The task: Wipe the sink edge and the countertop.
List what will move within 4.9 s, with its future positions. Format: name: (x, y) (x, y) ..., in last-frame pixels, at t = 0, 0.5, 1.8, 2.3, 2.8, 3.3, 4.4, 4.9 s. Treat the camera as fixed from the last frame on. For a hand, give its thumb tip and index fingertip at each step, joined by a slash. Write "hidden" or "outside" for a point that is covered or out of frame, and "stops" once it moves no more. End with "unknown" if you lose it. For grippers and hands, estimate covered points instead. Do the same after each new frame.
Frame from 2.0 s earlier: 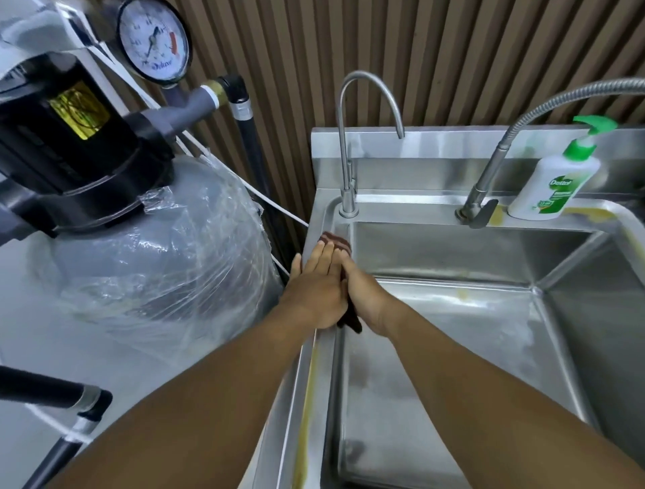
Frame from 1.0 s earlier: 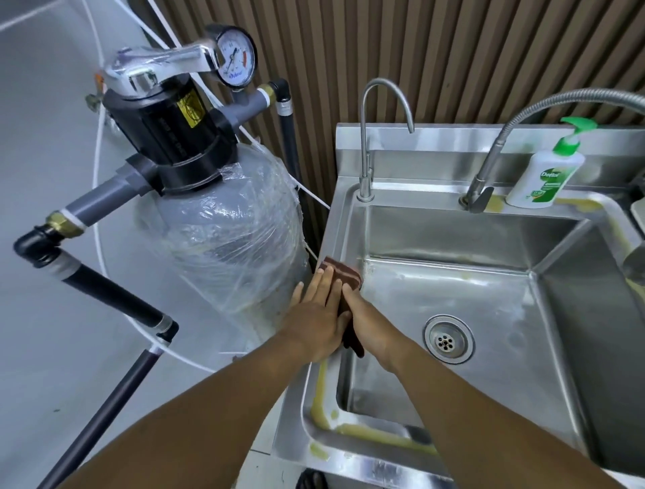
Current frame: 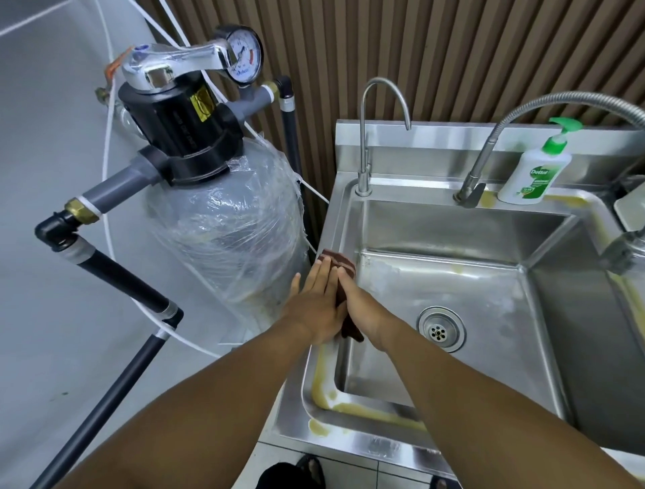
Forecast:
brown cleaning cloth: (340, 290) (330, 336) (347, 267) (354, 221) (351, 222) (341, 262) (321, 380) (319, 407)
left hand: (344, 300)/(335, 266) (333, 348)/(328, 311) (351, 275)/(342, 243) (355, 236)/(347, 201) (348, 236)/(346, 202) (342, 283)/(336, 244) (328, 404)/(310, 350) (325, 461)/(299, 403)
right hand: (340, 267)/(328, 273) (330, 314)/(317, 321) (354, 237)/(331, 248) (354, 196)/(336, 204) (349, 195)/(338, 208) (338, 240)/(333, 249) (308, 351)/(304, 375) (326, 421)/(328, 406)

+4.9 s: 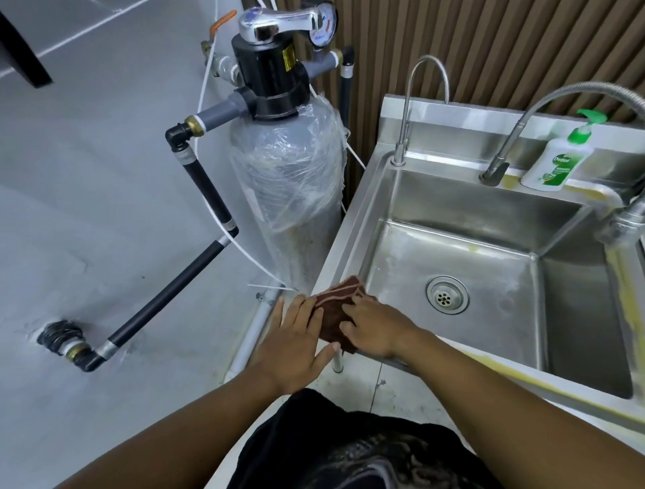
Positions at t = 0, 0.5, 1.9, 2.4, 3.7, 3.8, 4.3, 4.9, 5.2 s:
brown cleaning cloth: (337, 311) (339, 302) (395, 333) (342, 308) (429, 348) (426, 347) (370, 327) (379, 332) (444, 350)
left hand: (337, 341)/(320, 309) (347, 365)/(327, 292) (397, 408)/(389, 320) (329, 381)/(335, 293) (431, 376)/(427, 329) (420, 360)/(424, 326) (360, 340)/(362, 315) (366, 346)/(375, 318) (431, 371)/(433, 342)
right hand: (341, 318)/(342, 315) (320, 339)/(332, 294) (383, 379)/(389, 320) (314, 359)/(334, 293) (427, 364)/(429, 323) (429, 362)/(429, 323) (368, 341)/(375, 309) (379, 349)/(384, 325) (443, 374)/(445, 352)

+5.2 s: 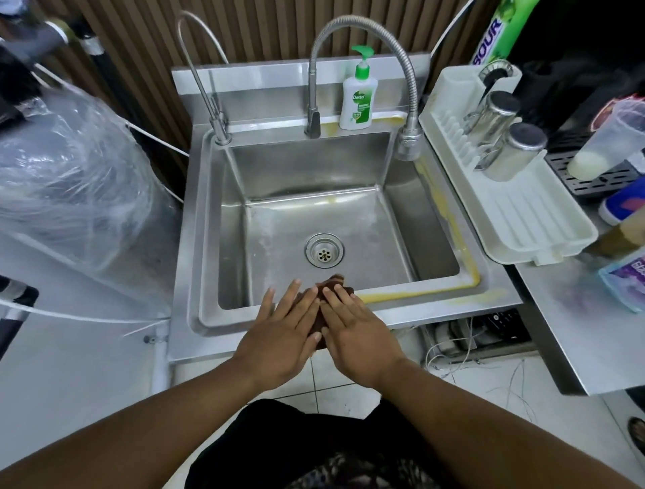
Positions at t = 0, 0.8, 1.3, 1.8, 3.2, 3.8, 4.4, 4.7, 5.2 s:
brown cleaning cloth: (321, 308) (257, 321) (225, 325) (256, 322) (230, 330) (293, 320) (340, 307) (267, 320) (207, 315)
left hand: (316, 333)/(312, 305) (251, 348)/(248, 314) (217, 347)/(215, 319) (258, 336)/(255, 306) (226, 370)/(219, 320) (309, 382)/(285, 302) (343, 391)/(328, 294) (272, 400)/(262, 303) (198, 421)/(194, 325)
right hand: (326, 330)/(325, 308) (262, 343)/(267, 316) (227, 344)/(234, 313) (260, 322)/(271, 312) (210, 357)/(230, 299) (282, 364)/(287, 295) (315, 367)/(332, 288) (245, 373)/(263, 297) (173, 390)/(195, 306)

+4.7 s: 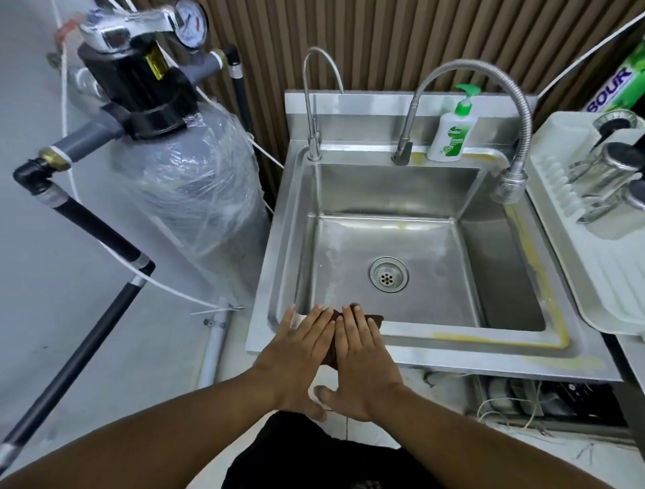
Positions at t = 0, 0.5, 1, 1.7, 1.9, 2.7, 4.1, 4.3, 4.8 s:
brown cleaning cloth: (340, 334) (285, 316) (324, 330) (440, 338) (468, 343) (538, 346) (589, 341) (555, 342) (558, 341)
left hand: (332, 412)/(336, 316) (265, 413)/(270, 323) (321, 422)/(317, 319) (427, 432)/(430, 327) (459, 432)/(457, 330) (399, 309)/(383, 290) (451, 310)/(433, 287) (453, 309)/(432, 287) (457, 308)/(432, 288)
right hand: (313, 379)/(340, 311) (247, 378)/(276, 305) (307, 381)/(319, 313) (424, 398)/(434, 329) (452, 394)/(461, 327) (480, 343)/(493, 330) (559, 342)/(592, 335) (517, 338)/(548, 333) (539, 325)/(605, 342)

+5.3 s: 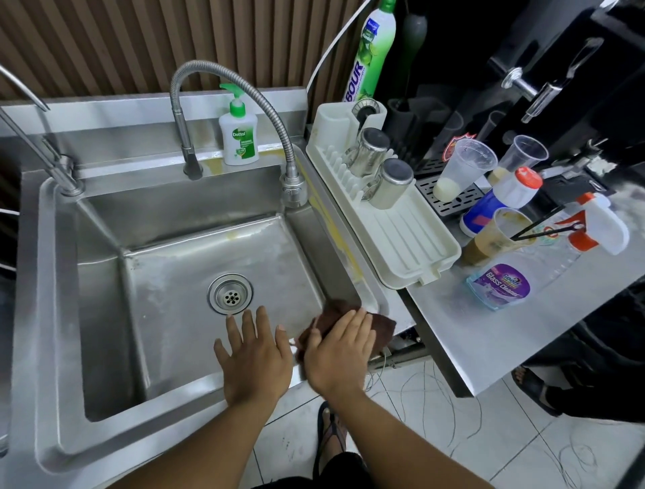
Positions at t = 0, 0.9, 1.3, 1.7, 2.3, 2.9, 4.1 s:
brown cleaning cloth: (346, 328) (328, 345) (375, 320) (338, 337) (371, 319) (348, 340) (366, 318)
right hand: (320, 328)/(358, 312) (304, 363)/(328, 328) (354, 314)/(385, 296) (315, 348)/(331, 324) (351, 312)/(383, 295) (329, 347)/(354, 320) (344, 324)/(366, 291)

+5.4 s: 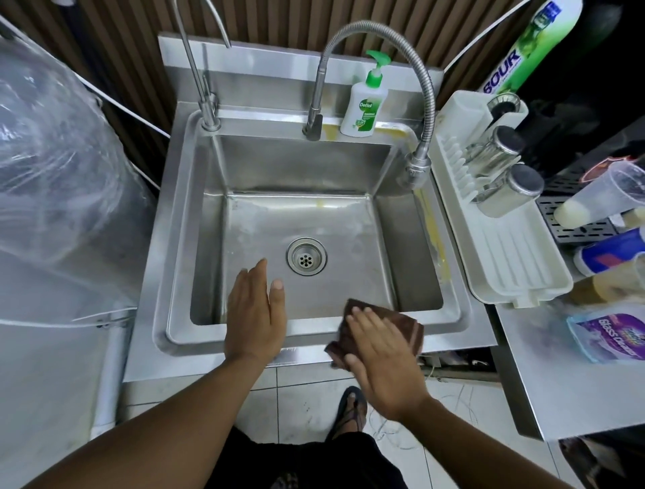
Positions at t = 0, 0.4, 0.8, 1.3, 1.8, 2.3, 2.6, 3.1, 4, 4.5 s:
brown cleaning cloth: (376, 335) (377, 321) (368, 335) (360, 328) (450, 329) (449, 283) (447, 293) (445, 270) (444, 268) (434, 228)
flexible metal faucet hose: (391, 34) (391, 34) (391, 34) (391, 34) (391, 34) (391, 34) (390, 42) (361, 54) (299, 56) (290, 57)
left hand: (274, 280)/(262, 261) (272, 281)/(262, 261) (293, 299)/(278, 325) (290, 296)/(279, 322) (292, 298)/(278, 324) (383, 206)/(366, 195) (464, 153)/(423, 147) (382, 168)/(372, 178) (276, 161)/(301, 194) (338, 73)/(302, 73)
right hand: (350, 353)/(351, 318) (341, 307)/(354, 322) (338, 356)/(341, 318) (328, 326)/(335, 316) (423, 329)/(430, 299) (424, 288)/(431, 249) (426, 300)/(436, 285) (415, 281)/(438, 241) (424, 286)/(432, 250) (413, 239)/(426, 202)

